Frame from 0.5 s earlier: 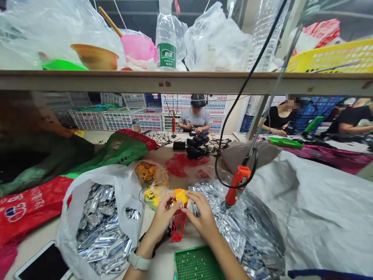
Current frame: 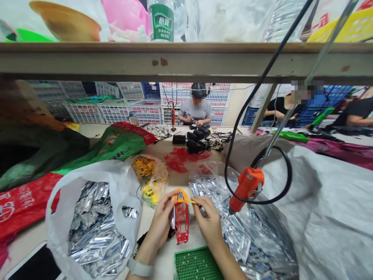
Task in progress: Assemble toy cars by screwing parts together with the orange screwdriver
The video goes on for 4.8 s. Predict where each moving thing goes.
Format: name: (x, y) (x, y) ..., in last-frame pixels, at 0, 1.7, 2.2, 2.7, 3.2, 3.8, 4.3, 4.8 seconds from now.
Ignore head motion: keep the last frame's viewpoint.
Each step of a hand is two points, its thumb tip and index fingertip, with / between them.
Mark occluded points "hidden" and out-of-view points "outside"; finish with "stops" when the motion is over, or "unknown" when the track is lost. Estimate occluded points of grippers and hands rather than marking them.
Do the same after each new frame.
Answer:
orange and red toy car body: (181, 213) (171, 208) (187, 201) (199, 195) (191, 202) (194, 204) (193, 207) (197, 201)
black toy car chassis: (143, 243) hidden hidden (160, 238) (169, 201) (160, 199) (150, 207) (170, 212)
left hand: (178, 198)/(179, 194) (167, 198)/(166, 189) unknown
right hand: (194, 205)/(188, 202) (184, 219)/(180, 221) unknown

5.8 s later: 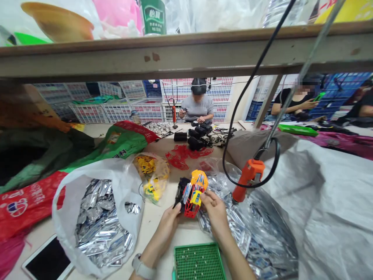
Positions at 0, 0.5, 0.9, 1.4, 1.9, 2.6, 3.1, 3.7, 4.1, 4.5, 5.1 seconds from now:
orange and red toy car body: (196, 193) (194, 193) (188, 197) (188, 205) (158, 246) (154, 276) (160, 278) outside (154, 279) outside outside
black toy car chassis: (183, 194) (184, 193) (180, 197) (186, 212) (160, 256) outside outside outside outside outside outside
orange electric screwdriver: (247, 180) (247, 180) (247, 180) (247, 180) (247, 180) (236, 238) (242, 252) (225, 256) (227, 242) (226, 262) (253, 270)
left hand: (181, 201)/(190, 203) (179, 208)/(179, 196) (182, 207)/(177, 193) (187, 211)/(183, 201) (165, 247)/(154, 223) (158, 268)/(153, 249) (166, 269)/(160, 255) (155, 271)/(152, 256) (158, 272)/(153, 251) (161, 276)/(152, 252) outside
right hand: (201, 192)/(200, 189) (200, 193)/(198, 191) (190, 203)/(193, 193) (189, 205)/(187, 195) (228, 227)/(221, 212) (218, 249)/(216, 231) (222, 248)/(224, 244) (203, 252)/(205, 247) (209, 239)/(211, 234) (207, 259)/(208, 253) (234, 264)/(229, 253)

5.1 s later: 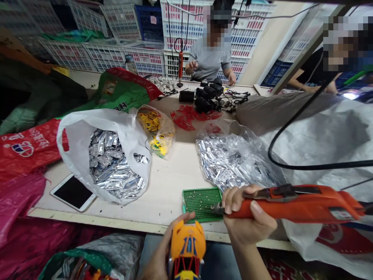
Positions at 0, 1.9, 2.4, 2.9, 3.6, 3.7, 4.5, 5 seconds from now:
orange and red toy car body: (187, 255) hidden hidden hidden (178, 227) (178, 226) (179, 224) (189, 249)
black toy car chassis: (187, 266) hidden hidden hidden (180, 235) (180, 234) (182, 232) (178, 247)
orange electric screwdriver: (288, 205) (294, 202) (293, 202) (301, 203) hidden hidden (291, 226) (306, 222)
right hand: (250, 201)/(246, 193) (252, 203)/(246, 192) (250, 203)/(243, 192) (255, 203)/(250, 193) (253, 232)/(242, 217) (251, 232)/(240, 217) (252, 229)/(244, 213) (275, 217)/(266, 200)

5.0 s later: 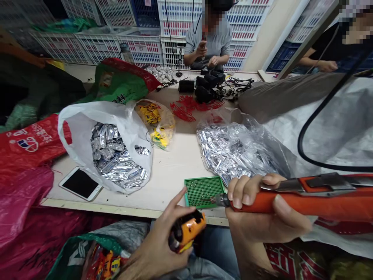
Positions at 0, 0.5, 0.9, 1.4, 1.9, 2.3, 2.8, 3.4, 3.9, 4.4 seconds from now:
orange and red toy car body: (191, 231) (209, 227) (195, 223) (158, 205) (183, 222) (205, 238) (209, 222) (208, 220) (204, 219) (196, 213)
black toy car chassis: (181, 229) (201, 224) (187, 220) (161, 213) (181, 225) (197, 234) (201, 221) (201, 218) (196, 217) (186, 212)
orange electric screwdriver: (306, 198) (308, 200) (311, 199) (256, 188) (251, 189) (292, 190) (294, 179) (297, 180) (301, 180) (299, 184)
left hand: (182, 243)/(193, 208) (184, 243)/(204, 205) (184, 238)/(193, 200) (169, 201)/(155, 189) unknown
right hand: (275, 198)/(266, 182) (273, 199)/(268, 187) (264, 195)/(261, 184) (225, 188)/(225, 183) (220, 189)/(220, 184) (247, 193)/(243, 184) (257, 182)/(252, 174) (258, 182)/(253, 173) (260, 183)/(256, 174) (253, 183)/(251, 174)

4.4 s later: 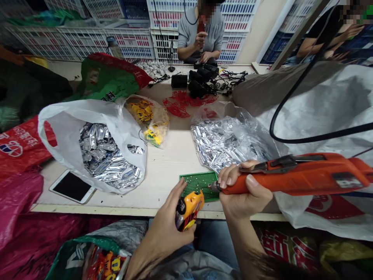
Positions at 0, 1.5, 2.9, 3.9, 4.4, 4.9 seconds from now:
orange and red toy car body: (192, 209) (167, 185) (165, 177) (165, 180) (165, 182) (163, 183)
black toy car chassis: (182, 208) (169, 192) (166, 186) (167, 188) stops
orange electric screwdriver: (288, 176) (265, 174) (280, 174) (254, 161) (196, 144) (171, 140)
left hand: (188, 224)/(184, 182) (171, 182)/(160, 169) (195, 195)/(196, 193) (178, 194)/(178, 181) (168, 198)/(171, 184) (170, 198)/(172, 184)
right hand: (245, 176)/(243, 168) (228, 178)/(227, 170) (240, 184)/(235, 172) (216, 170)/(214, 161) (170, 157)/(171, 153) (148, 160)/(150, 157)

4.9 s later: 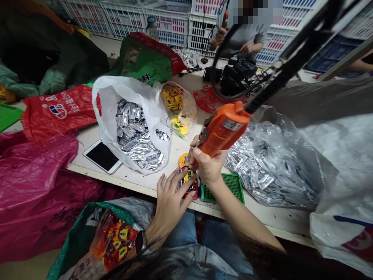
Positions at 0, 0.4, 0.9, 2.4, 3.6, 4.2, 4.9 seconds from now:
orange electric screwdriver: (220, 134) (259, 140) (266, 155) (276, 160) (244, 160) (272, 184) (272, 182)
left hand: (192, 190)/(195, 177) (192, 190)/(196, 177) (189, 190)/(191, 178) (189, 186)/(192, 175) (190, 187)/(193, 178) (189, 186)/(193, 178) (201, 192)/(205, 187)
right hand: (193, 149)/(192, 146) (219, 149)/(219, 143) (224, 160)/(224, 154) (225, 164)/(225, 158) (205, 167)/(207, 163) (235, 180)/(236, 176) (237, 179)/(239, 174)

